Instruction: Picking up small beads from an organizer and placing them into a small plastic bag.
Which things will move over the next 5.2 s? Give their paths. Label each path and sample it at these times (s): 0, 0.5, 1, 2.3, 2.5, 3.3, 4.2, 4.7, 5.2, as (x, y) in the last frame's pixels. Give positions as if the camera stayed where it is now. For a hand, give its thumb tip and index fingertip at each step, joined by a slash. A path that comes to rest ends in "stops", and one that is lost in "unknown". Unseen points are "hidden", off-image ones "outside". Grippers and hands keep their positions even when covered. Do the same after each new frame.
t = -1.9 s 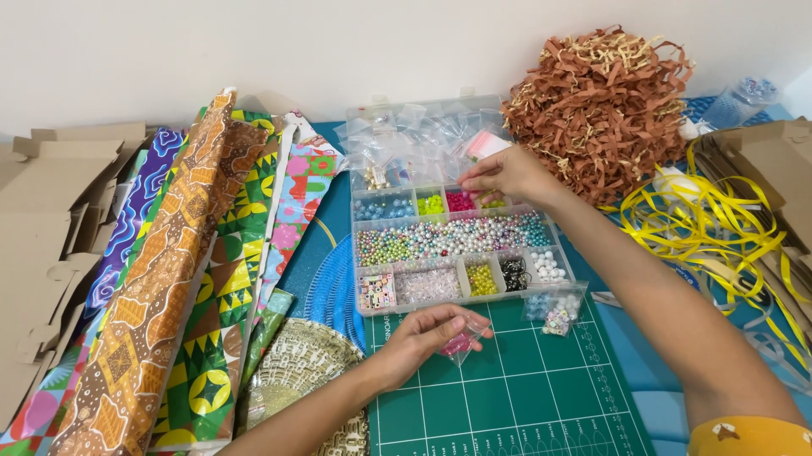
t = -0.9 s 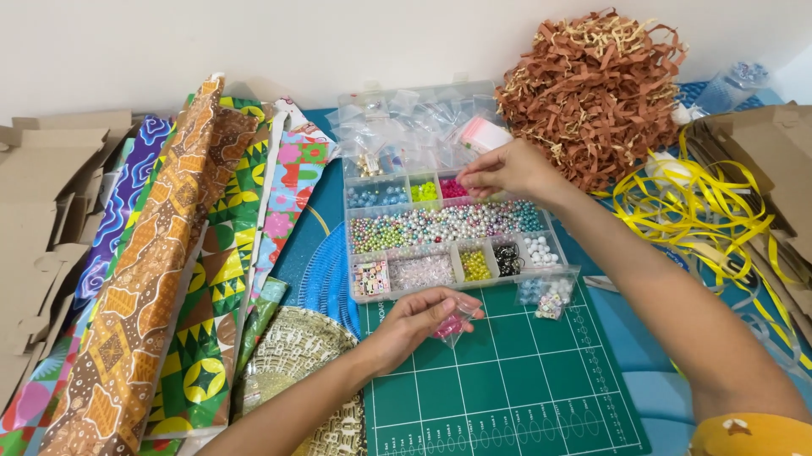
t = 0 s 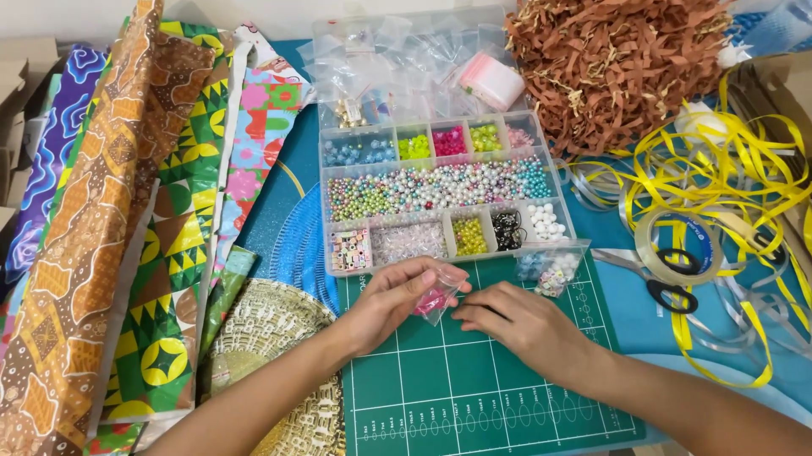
small clear plastic bag of pink beads: (435, 298) (434, 300) (435, 296) (456, 319) (444, 309) (439, 304) (444, 312) (435, 302) (454, 314)
pinch of pink beads: (468, 247) (474, 315) stops
left hand: (436, 279)/(463, 277) (436, 280)/(462, 276) (436, 279)/(462, 277) (464, 320)/(479, 309) (449, 292)/(473, 289) (446, 286)/(471, 285) (450, 296)/(474, 297) (439, 275)/(469, 281) (459, 302)/(479, 299)
right hand: (464, 330)/(454, 314) (487, 317)/(469, 298) (530, 317)/(519, 312) (498, 322)/(502, 315) (513, 301)/(508, 305) (494, 316)/(495, 314) (512, 295)/(511, 296) (485, 296)/(488, 303) (500, 296)/(518, 302)

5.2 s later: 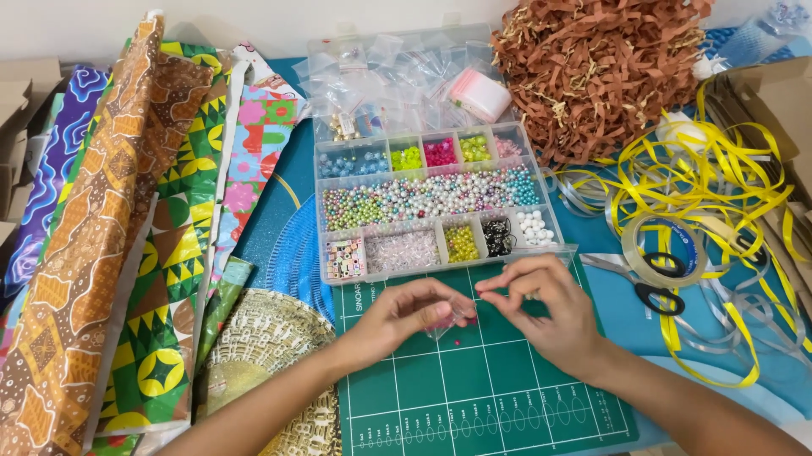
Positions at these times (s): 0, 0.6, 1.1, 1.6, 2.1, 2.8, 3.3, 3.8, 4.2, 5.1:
small clear plastic bag of pink beads: (447, 319) (443, 321) (430, 305) (445, 322) (443, 321) (430, 305) (452, 317) (452, 323) (431, 305) (451, 324)
left hand: (451, 307)/(470, 304) (446, 307)/(470, 306) (430, 286)/(457, 286) (449, 312)/(470, 310) (445, 307)/(469, 307) (431, 287)/(457, 287) (449, 310)/(471, 303) (452, 317)/(471, 310) (431, 287)/(456, 287) (454, 319)/(476, 315)
right hand: (491, 301)/(509, 306) (498, 302)/(505, 314) (481, 328)/(480, 316) (491, 307)/(501, 299) (490, 313)/(494, 304) (472, 334)/(474, 318) (491, 314)/(507, 312) (483, 322)/(502, 315) (478, 319)/(476, 311) (487, 323)/(515, 317)

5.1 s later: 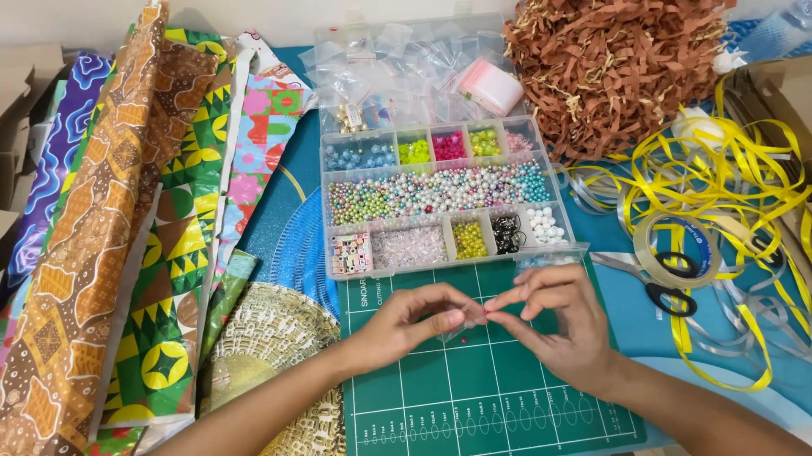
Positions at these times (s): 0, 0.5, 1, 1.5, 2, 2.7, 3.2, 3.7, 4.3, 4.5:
small clear plastic bag of pink beads: (458, 322) (443, 313) (439, 304) (451, 318) (457, 320) (439, 303) (447, 314) (447, 315) (439, 303) (442, 311)
left hand: (461, 317)/(483, 313) (448, 295)/(473, 294) (442, 286)/(467, 285) (456, 306)/(477, 301) (459, 316)/(477, 308) (442, 289)/(466, 284) (452, 302)/(474, 298) (452, 303)/(475, 299) (442, 287)/(466, 282) (450, 297)/(472, 291)
right hand: (495, 321)/(524, 316) (503, 302)/(507, 300) (475, 329)/(473, 305) (505, 305)/(515, 302) (505, 312)/(505, 309) (476, 329)/(475, 312) (502, 302)/(524, 303) (500, 318)/(511, 322) (471, 327)/(473, 311) (493, 303)/(498, 285)

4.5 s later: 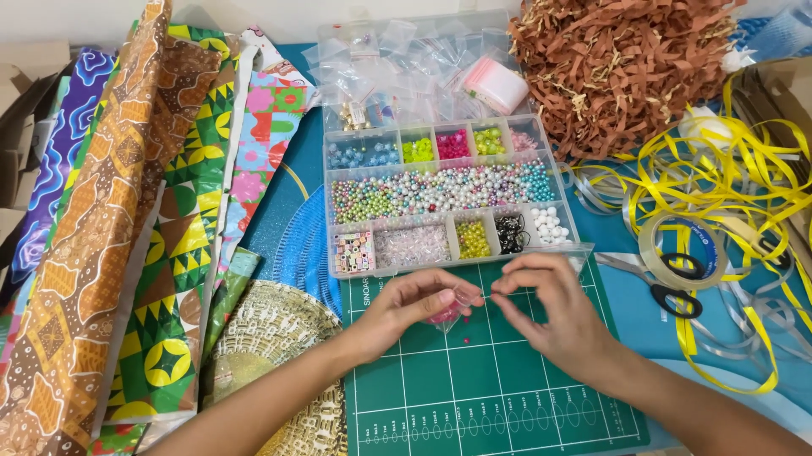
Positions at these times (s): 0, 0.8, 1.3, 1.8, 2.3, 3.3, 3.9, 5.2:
small clear plastic bag of pink beads: (445, 310) (442, 304) (441, 300) (463, 318) (466, 315) (455, 301) (474, 312) (470, 333)
left hand: (453, 296)/(476, 290) (446, 287)/(470, 285) (443, 286)/(469, 282) (463, 311)/(484, 305) (466, 317)/(484, 310) (453, 293)/(478, 286) (468, 318)/(489, 310) (467, 314)/(498, 317)
right hand: (497, 303)/(501, 285) (500, 300)/(507, 278) (470, 328)/(476, 303) (500, 314)/(526, 304) (493, 319)/(515, 313) (490, 340)/(487, 343) (493, 329)/(499, 322) (490, 325)/(487, 315)

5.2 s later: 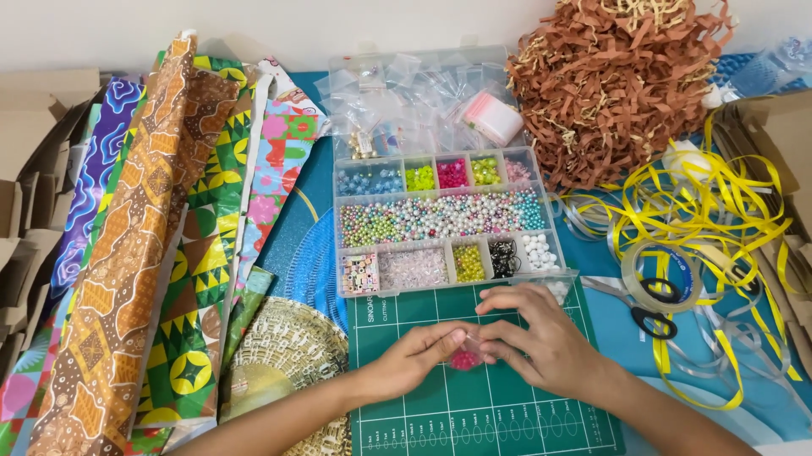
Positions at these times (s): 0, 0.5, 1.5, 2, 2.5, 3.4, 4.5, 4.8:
small clear plastic bag of pink beads: (466, 353) (461, 351) (458, 335) (456, 334) (457, 341) (436, 316) stops
pinch of pink beads: hidden hidden hidden hidden (441, 174) hidden (478, 332) (478, 332)
left hand: (463, 336)/(491, 339) (461, 334)/(489, 326) (457, 322)/(487, 320) (454, 318)/(486, 319) (455, 327)/(485, 320) (437, 303)/(465, 298) (437, 301)/(466, 297) (437, 302)/(466, 288)
right hand: (483, 347)/(481, 337) (502, 277)/(489, 261) (447, 186)/(444, 179) (444, 174)/(442, 181) (446, 175)/(441, 173) (501, 345)/(468, 329) (503, 333)/(487, 320) (470, 390)/(444, 372)

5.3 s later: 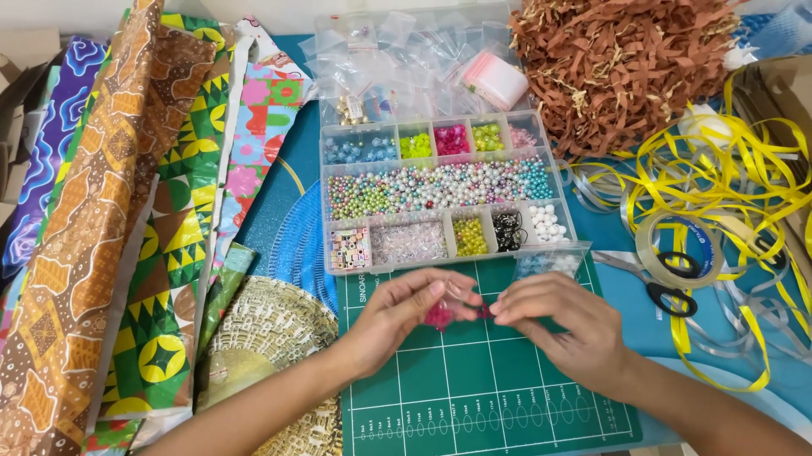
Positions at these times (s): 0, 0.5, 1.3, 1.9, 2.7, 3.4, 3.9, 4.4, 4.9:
small clear plastic bag of pink beads: (443, 309) (465, 344) (435, 298) (445, 314) (470, 317) (472, 314) (461, 333) (458, 330) (430, 284)
left hand: (443, 289)/(472, 285) (468, 327)/(498, 322) (430, 278)/(462, 276) (446, 294)/(477, 296) (476, 338)/(498, 321) (478, 343)/(489, 336) (453, 308)/(479, 328) (458, 313)/(490, 311) (425, 269)/(454, 259)
right hand: (502, 321)/(499, 319) (495, 332)/(500, 318) (466, 333)/(446, 328) (499, 312)/(497, 307) (491, 315)/(495, 306) (496, 309)/(504, 304) (485, 331)/(483, 323) (482, 330)/(481, 322) (468, 336)/(473, 324)

